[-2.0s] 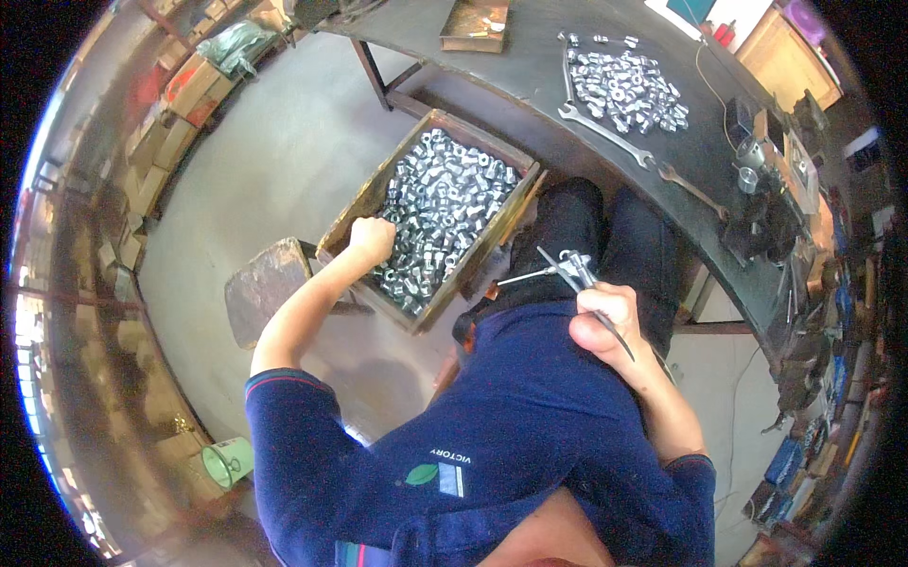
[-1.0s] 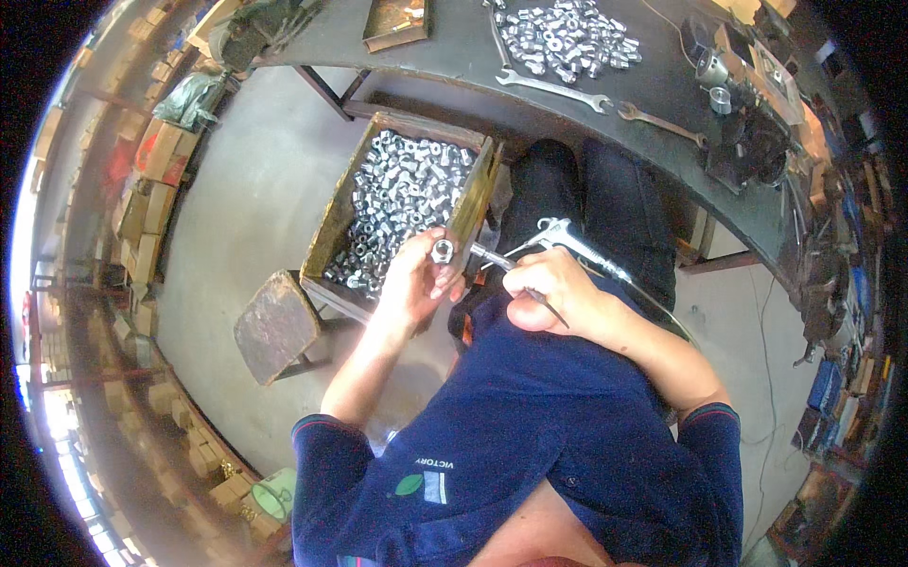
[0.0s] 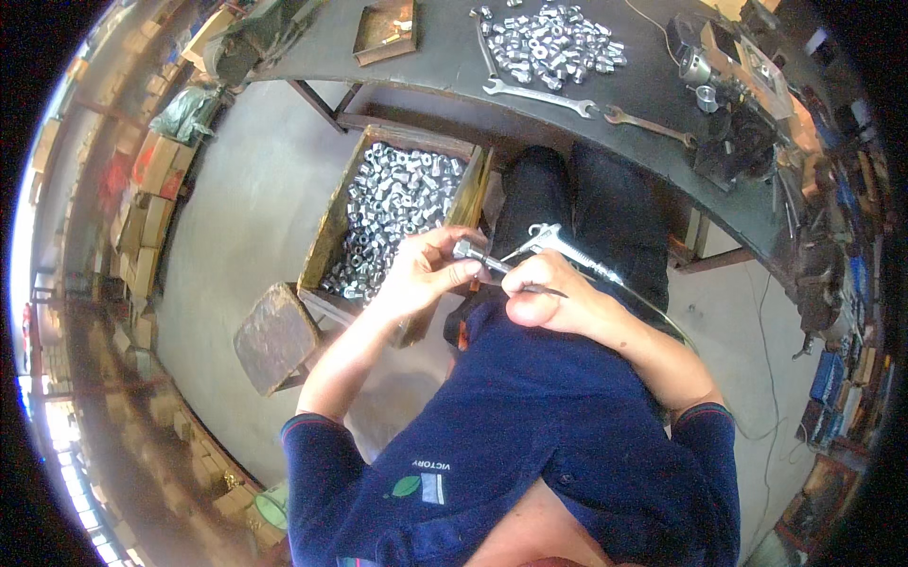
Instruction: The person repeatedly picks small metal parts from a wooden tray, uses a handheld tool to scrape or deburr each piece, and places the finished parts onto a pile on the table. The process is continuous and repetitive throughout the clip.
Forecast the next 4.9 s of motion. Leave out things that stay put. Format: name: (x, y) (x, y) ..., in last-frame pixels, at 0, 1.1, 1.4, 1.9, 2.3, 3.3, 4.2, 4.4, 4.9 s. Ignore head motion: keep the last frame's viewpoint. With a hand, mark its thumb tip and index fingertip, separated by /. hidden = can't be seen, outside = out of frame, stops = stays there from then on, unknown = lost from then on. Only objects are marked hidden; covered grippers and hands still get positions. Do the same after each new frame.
thin metal file and steel rod tool bunch: (516, 278) (554, 260) (579, 257) (563, 272) (551, 272) (554, 279) (508, 285) stops
small silver metal fitting: (465, 251) (483, 193) hidden hidden hidden hidden hidden hidden hidden
left hand: (476, 269)/(479, 244) (489, 202)/(488, 180) (536, 33)/(519, 14) (352, 234)/(356, 209) (363, 263)/(357, 255) (362, 265)/(356, 255) (427, 236)/(459, 243) (422, 235)/(455, 247) (465, 264)/(464, 250)
right hand: (513, 310)/(522, 301) (539, 289)/(560, 285) (566, 286)/(591, 285) (555, 299)/(576, 294) (543, 303)/(566, 294) (540, 311)/(565, 300) (505, 320)/(522, 305) (503, 316)/(522, 302) (502, 317)/(517, 309)

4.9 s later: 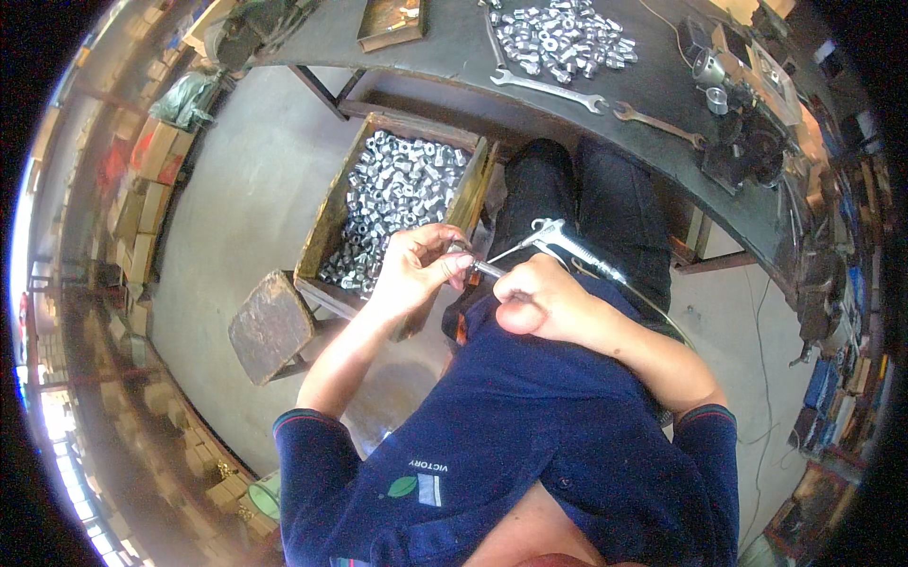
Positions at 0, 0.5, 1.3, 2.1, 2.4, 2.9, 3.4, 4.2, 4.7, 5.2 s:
thin metal file and steel rod tool bunch: (505, 281) (562, 292) (593, 258) (562, 275) (560, 278) (544, 285) (503, 286) (513, 286) (546, 284) (553, 255)
small silver metal fitting: (458, 254) (445, 230) (516, 35) hidden hidden hidden hidden hidden hidden hidden
small silver metal fitting: hidden hidden hidden hidden hidden (379, 258) (438, 264) (460, 255) (438, 221) (480, 182)
left hand: (467, 258)/(466, 244) (453, 236)/(452, 215) (538, 49)/(522, 23) (381, 293)/(379, 271) (397, 303)/(382, 290) (388, 275)/(388, 242) (447, 280)/(448, 257) (467, 265)/(476, 247) (446, 230)/(439, 203) (481, 191)/(484, 166)
right hand: (503, 313)/(519, 305) (556, 332)/(576, 320) (577, 294)/(604, 292) (556, 305)/(579, 298) (552, 311)/(577, 302) (532, 327)/(559, 310) (501, 322)/(515, 310) (513, 312)/(529, 305) (541, 323)/(562, 311) (535, 283)/(559, 279)

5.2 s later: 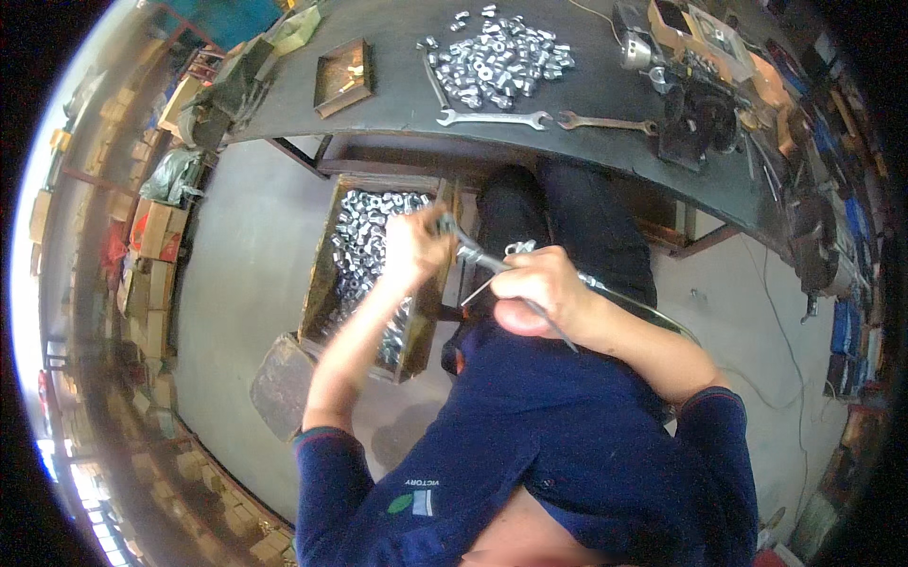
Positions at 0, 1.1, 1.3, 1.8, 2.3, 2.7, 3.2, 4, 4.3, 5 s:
thin metal file and steel rod tool bunch: (512, 281) (524, 292) (520, 296) (514, 304) (493, 314) (491, 319) (502, 310) (497, 286) (560, 271) (525, 296)
small silver metal fitting: hidden hidden hidden (370, 319) (429, 301) (438, 304) (429, 283) (456, 252) (460, 74) hidden
left hand: (446, 232)/(445, 208) (385, 336)/(379, 317) (388, 332)/(381, 323) (383, 319)/(376, 319) (411, 288)/(438, 300) (448, 302)/(444, 291) (443, 293)/(439, 275) (461, 263)/(457, 238) (477, 88)/(458, 64) (371, 330)/(367, 309)
right hand: (501, 311)/(522, 302) (521, 321)/(543, 310) (513, 325)/(535, 316) (510, 335)/(527, 323) (493, 350)/(509, 333) (491, 349)/(504, 340) (510, 337)/(524, 328) (490, 318)/(507, 305) (554, 298)/(573, 298) (526, 319)/(542, 312)

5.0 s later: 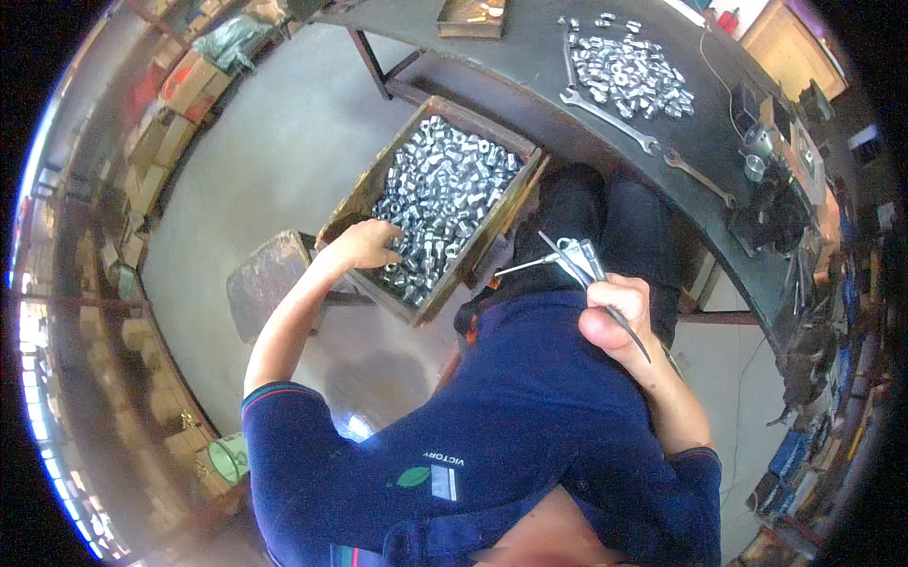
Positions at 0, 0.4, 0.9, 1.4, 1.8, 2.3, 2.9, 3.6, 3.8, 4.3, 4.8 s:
thin metal file and steel rod tool bunch: (594, 292) (589, 293) (584, 296) (557, 295) (536, 292) (548, 289) (604, 295) (550, 266) (617, 273) (614, 283) (587, 289)
small silver metal fitting: hidden hidden (407, 256) (435, 237) (483, 262) (504, 248) (480, 205) (530, 234) (548, 144) hidden hidden
left hand: (397, 260)/(399, 237) (412, 268)/(399, 257) (414, 267)/(413, 255) (441, 242)/(442, 230) (496, 283)/(495, 255) (515, 266)/(514, 244) (494, 221)/(496, 202) (532, 246)/(538, 227) (551, 151)/(553, 132) (483, 143)/(488, 118) (417, 254)/(414, 241)
right hand: (586, 313)/(604, 313) (576, 319)/(595, 316) (564, 327)/(590, 319) (547, 327)/(567, 317) (535, 326)/(544, 317) (538, 316)/(543, 307) (594, 321)/(609, 320) (538, 289)/(555, 286) (597, 294)/(619, 302) (597, 304)/(616, 307) (572, 311)/(595, 307)

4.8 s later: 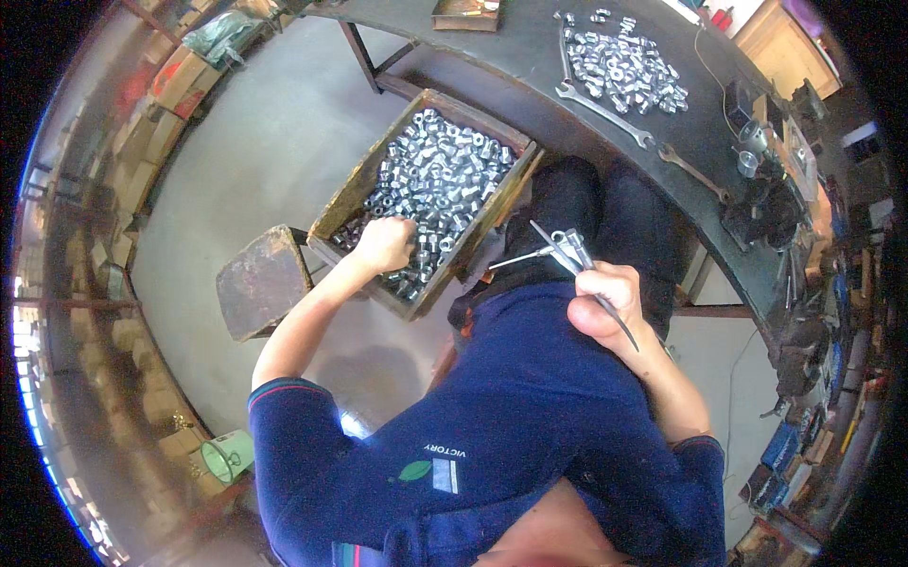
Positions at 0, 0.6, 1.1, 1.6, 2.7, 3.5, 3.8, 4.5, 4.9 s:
thin metal file and steel rod tool bunch: (585, 282) (577, 280) (571, 281) (557, 290) (611, 298) (623, 280) (608, 284) (586, 284) (595, 291)
small silver metal fitting: hidden hidden (479, 221) (504, 257) (493, 225) hidden hidden hidden hidden
left hand: (411, 247)/(407, 234) (404, 243)/(396, 235) (475, 220)/(484, 211) (492, 236)/(510, 250) (498, 233)/(500, 207) (613, 55)/(601, 30) (473, 115)/(472, 95) (398, 247)/(392, 235) (392, 239)/(392, 225)
right hand: (570, 304)/(593, 300) (562, 305)/(577, 303) (554, 306)/(564, 299) (545, 317)/(559, 309) (601, 334)/(619, 328) (608, 299)/(623, 305) (595, 305)/(612, 309) (582, 311)/(599, 309) (582, 315)/(599, 313)

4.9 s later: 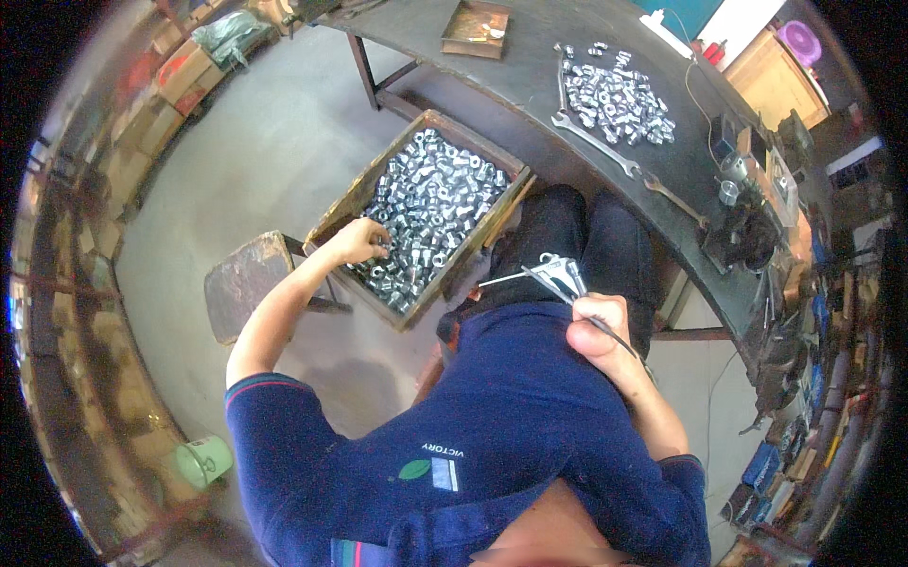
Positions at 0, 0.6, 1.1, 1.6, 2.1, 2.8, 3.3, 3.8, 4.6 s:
thin metal file and steel rod tool bunch: (582, 308) (547, 300) (530, 306) (537, 305) (593, 303) (564, 283) (616, 292) (580, 299) (565, 302)
small silver metal fitting: (383, 244) (470, 247) (497, 271) (508, 268) (473, 239) (523, 245) hidden hidden hidden
left hand: (384, 254)/(385, 241) (461, 230)/(477, 236) (511, 269)/(509, 269) (517, 268)/(515, 268) (474, 249)/(480, 223) (524, 252)/(532, 231) (605, 83)/(596, 60) (394, 248)/(400, 231) (399, 257)/(397, 238)
right hand: (569, 329)/(584, 328) (533, 323)/(552, 318) (521, 330)/(532, 326) (529, 331)/(538, 327) (588, 340)/(600, 333) (547, 307)/(563, 304) (601, 307)/(616, 313) (570, 322)/(588, 322) (548, 329)/(570, 324)

